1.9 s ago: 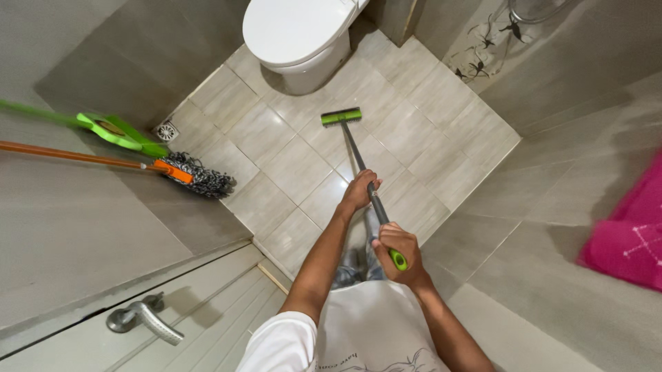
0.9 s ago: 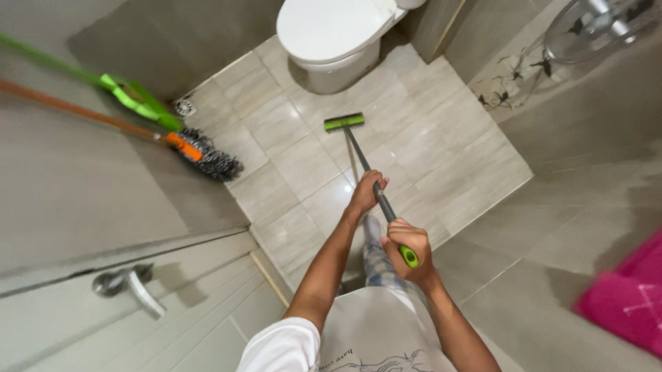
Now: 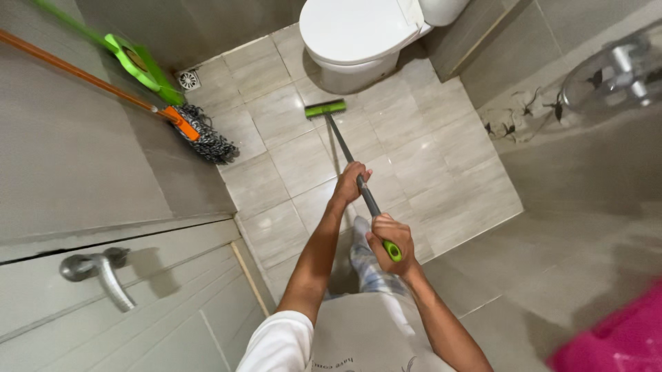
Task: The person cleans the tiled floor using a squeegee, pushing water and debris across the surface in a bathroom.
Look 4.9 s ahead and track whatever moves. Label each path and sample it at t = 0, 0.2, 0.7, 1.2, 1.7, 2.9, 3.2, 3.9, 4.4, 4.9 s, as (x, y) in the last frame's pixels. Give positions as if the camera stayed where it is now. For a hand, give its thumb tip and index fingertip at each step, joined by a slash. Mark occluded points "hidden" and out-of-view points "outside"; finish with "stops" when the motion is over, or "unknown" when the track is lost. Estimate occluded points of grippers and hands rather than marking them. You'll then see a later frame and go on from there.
green squeegee brush with long gray handle: (346, 153) (348, 140) (321, 193) (311, 176) (310, 161) (286, 76) (274, 71) (258, 64) outside (241, 37)
left hand: (371, 171)/(361, 178) (372, 159)/(362, 164) (355, 202)/(344, 208) (343, 187)/(333, 195) (340, 175)/(331, 185) (320, 109)/(312, 113) (318, 104)/(306, 102) (289, 101)/(283, 105) (291, 44)/(281, 45) (278, 80)/(271, 83)
right hand: (370, 233)/(381, 243) (372, 216)/(384, 225) (345, 283)/(359, 294) (327, 254)/(342, 269) (328, 241)/(342, 252) (302, 134)/(310, 140) (286, 123)/(294, 128) (249, 127)/(255, 134) (235, 16)/(249, 26) (224, 79)/(232, 92)

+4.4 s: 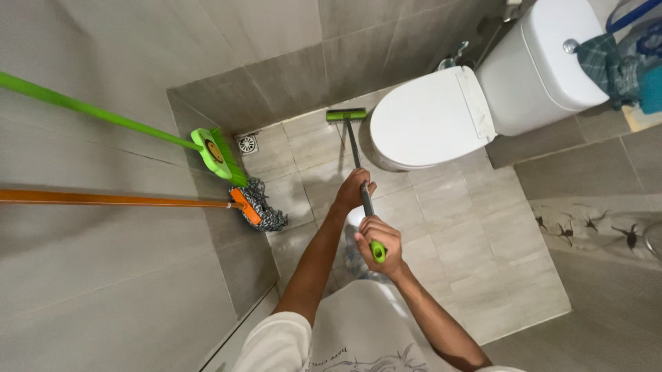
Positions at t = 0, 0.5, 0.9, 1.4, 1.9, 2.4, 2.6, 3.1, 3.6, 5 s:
green squeegee brush with long gray handle: (357, 160) (343, 213) (349, 211) (364, 147) (352, 218) (344, 256) (350, 231) (373, 160) (385, 241) (348, 158)
left hand: (374, 185)/(365, 186) (362, 228)/(354, 231) (366, 226)/(358, 232) (381, 168)/(373, 173) (371, 227)/(363, 232) (367, 262)/(359, 267) (370, 239)/(362, 244) (390, 175)/(384, 181) (404, 240)/(398, 245) (370, 166)/(366, 175)
right hand: (355, 232)/(369, 245) (339, 296)/(346, 312) (344, 295)/(349, 309) (367, 215)/(377, 230) (355, 304)/(363, 320) (347, 355)/outside (357, 323)/(366, 339) (400, 228)/(414, 240) (428, 329)/(442, 340) (395, 220)/(410, 226)

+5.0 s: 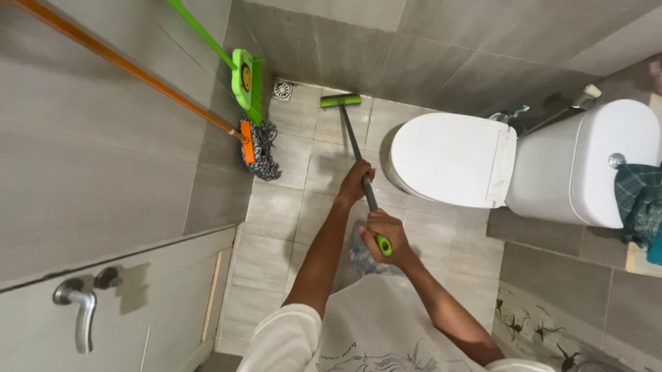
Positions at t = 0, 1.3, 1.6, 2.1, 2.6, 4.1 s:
green squeegee brush with long gray handle: (357, 151) (332, 207) (330, 148) (342, 180) (368, 276) (367, 223)
left hand: (374, 171)/(367, 176) (355, 215)/(349, 217) (353, 163)/(348, 167) (367, 185)/(363, 193) (392, 268)/(387, 271) (388, 215)/(387, 225)
right hand: (364, 228)/(374, 240) (347, 295)/(359, 307) (355, 219)/(366, 229) (380, 252)/(394, 261) (418, 368)/outside (431, 293)/(449, 297)

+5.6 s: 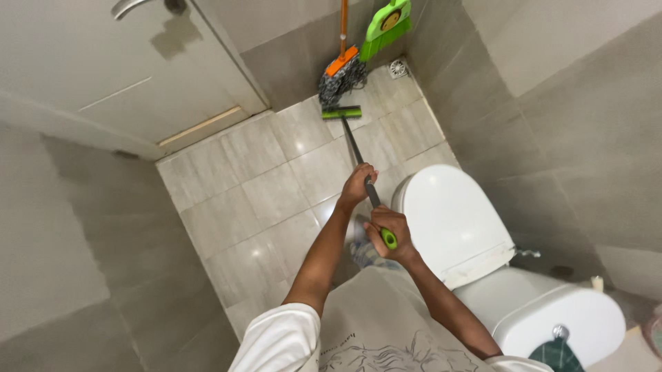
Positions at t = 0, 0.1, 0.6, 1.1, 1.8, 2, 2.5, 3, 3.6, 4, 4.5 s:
green squeegee brush with long gray handle: (358, 155) (354, 176) (335, 240) (328, 166) (329, 206) (326, 240) (309, 229) (290, 155) (309, 223) (305, 241) (259, 175)
left hand: (377, 172)/(372, 177) (374, 191)/(367, 198) (358, 246)/(353, 251) (351, 182)/(346, 185) (354, 210)/(350, 218) (354, 240)/(350, 247) (337, 229)/(333, 236) (319, 163)/(315, 168) (337, 217)/(334, 225) (332, 232)/(331, 239) (291, 176)/(290, 183)
right hand: (369, 224)/(380, 236) (364, 251)/(376, 264) (345, 334)/(359, 347) (345, 246)/(357, 253) (357, 286)/(373, 293) (358, 329)/(376, 340) (337, 316)/(351, 324) (327, 221)/(342, 220) (361, 293)/(379, 294) (356, 315)/(373, 317) (314, 228)/(328, 223)

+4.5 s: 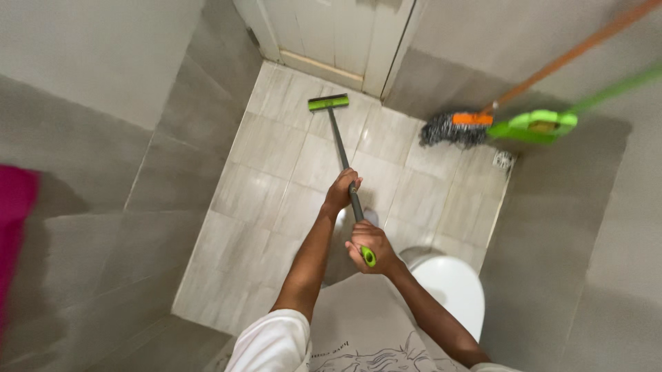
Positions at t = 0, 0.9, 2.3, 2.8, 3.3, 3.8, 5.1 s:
green squeegee brush with long gray handle: (343, 159) (354, 204) (357, 107) (369, 137) (326, 68) (342, 64) (338, 94)
left hand: (361, 179)/(354, 183) (377, 210)/(372, 216) (381, 118)/(379, 127) (392, 145)/(390, 153) (349, 88)/(350, 94) (365, 80)/(366, 84) (357, 96)/(359, 103)
right hand: (349, 244)/(364, 251) (386, 289)/(405, 298) (423, 147)/(443, 145) (440, 188)/(461, 186) (391, 101)/(406, 95) (414, 81)/(434, 72) (419, 103)/(434, 94)

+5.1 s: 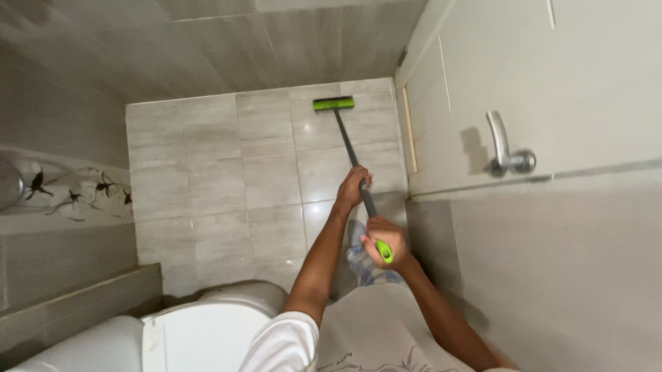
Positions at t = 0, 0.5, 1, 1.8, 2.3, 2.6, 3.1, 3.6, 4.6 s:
green squeegee brush with long gray handle: (352, 156) (352, 129) (332, 219) (332, 129) (327, 144) (316, 215) (305, 202) (293, 121) (291, 206)
left hand: (372, 174)/(367, 179) (371, 148)/(365, 155) (359, 224)/(351, 231) (356, 148)/(350, 154) (351, 160)/(345, 166) (347, 218)/(340, 225) (335, 210)/(330, 216) (325, 139)/(321, 147) (318, 216)/(317, 221)
right hand: (363, 235)/(377, 246) (359, 188)/(371, 197) (340, 318)/(356, 330) (351, 206)/(360, 208) (346, 231)/(357, 227) (329, 323)/(343, 319) (318, 306)/(331, 303) (311, 189)/(325, 194) (321, 304)/(325, 298)

